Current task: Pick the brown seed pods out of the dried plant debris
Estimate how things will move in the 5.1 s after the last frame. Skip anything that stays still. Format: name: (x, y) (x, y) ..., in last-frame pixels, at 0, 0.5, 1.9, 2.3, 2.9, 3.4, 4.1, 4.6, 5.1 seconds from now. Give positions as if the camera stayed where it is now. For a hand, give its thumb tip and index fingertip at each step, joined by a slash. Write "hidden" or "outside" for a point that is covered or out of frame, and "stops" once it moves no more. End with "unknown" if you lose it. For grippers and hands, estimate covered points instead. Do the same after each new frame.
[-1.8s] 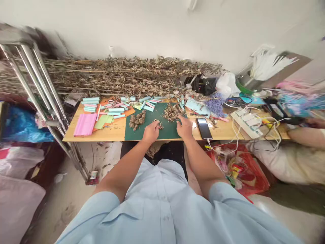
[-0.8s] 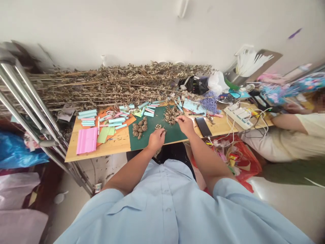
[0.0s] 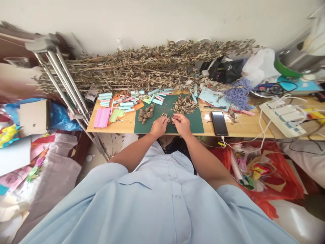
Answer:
right hand: (172, 118)/(173, 115) (170, 121)/(169, 117) (175, 106)/(173, 102) (178, 100)/(177, 96) (168, 115)/(170, 112) (172, 116)/(173, 113) (172, 118)/(172, 115) (169, 120)/(168, 116) (170, 120)/(167, 116)

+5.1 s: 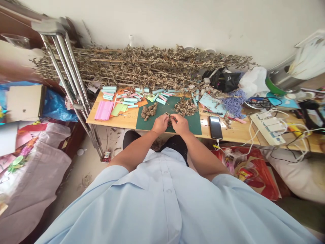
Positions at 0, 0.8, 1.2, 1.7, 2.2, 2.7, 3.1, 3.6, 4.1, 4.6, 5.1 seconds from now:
right hand: (172, 120)/(170, 115) (171, 119)/(169, 116) (173, 117)/(172, 116) (174, 116)/(174, 113) (172, 118)/(171, 113) (171, 119)/(170, 114) (174, 118)/(175, 113) (171, 136)/(167, 137) (182, 117)/(179, 115) (183, 109)/(181, 106) (183, 109)/(184, 110)

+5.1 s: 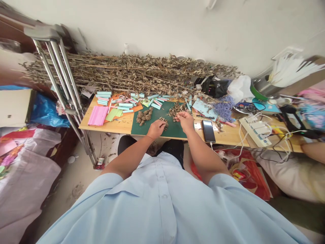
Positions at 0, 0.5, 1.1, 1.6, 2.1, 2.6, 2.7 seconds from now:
right hand: (177, 114)/(178, 114) (168, 126)/(166, 121) (168, 125)/(168, 121) (169, 125)/(169, 120) (171, 125)/(170, 120) (171, 127)/(170, 124) (171, 127)/(170, 124)

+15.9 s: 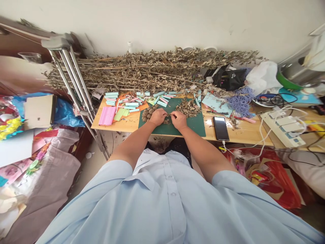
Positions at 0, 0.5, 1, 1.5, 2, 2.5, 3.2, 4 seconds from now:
left hand: (166, 115)/(167, 115) (167, 115)/(168, 116) (166, 115)/(168, 116) (167, 115)/(168, 116) (166, 115)/(167, 116) (165, 115)/(167, 117) (166, 116)/(167, 117) (161, 119)/(160, 124)

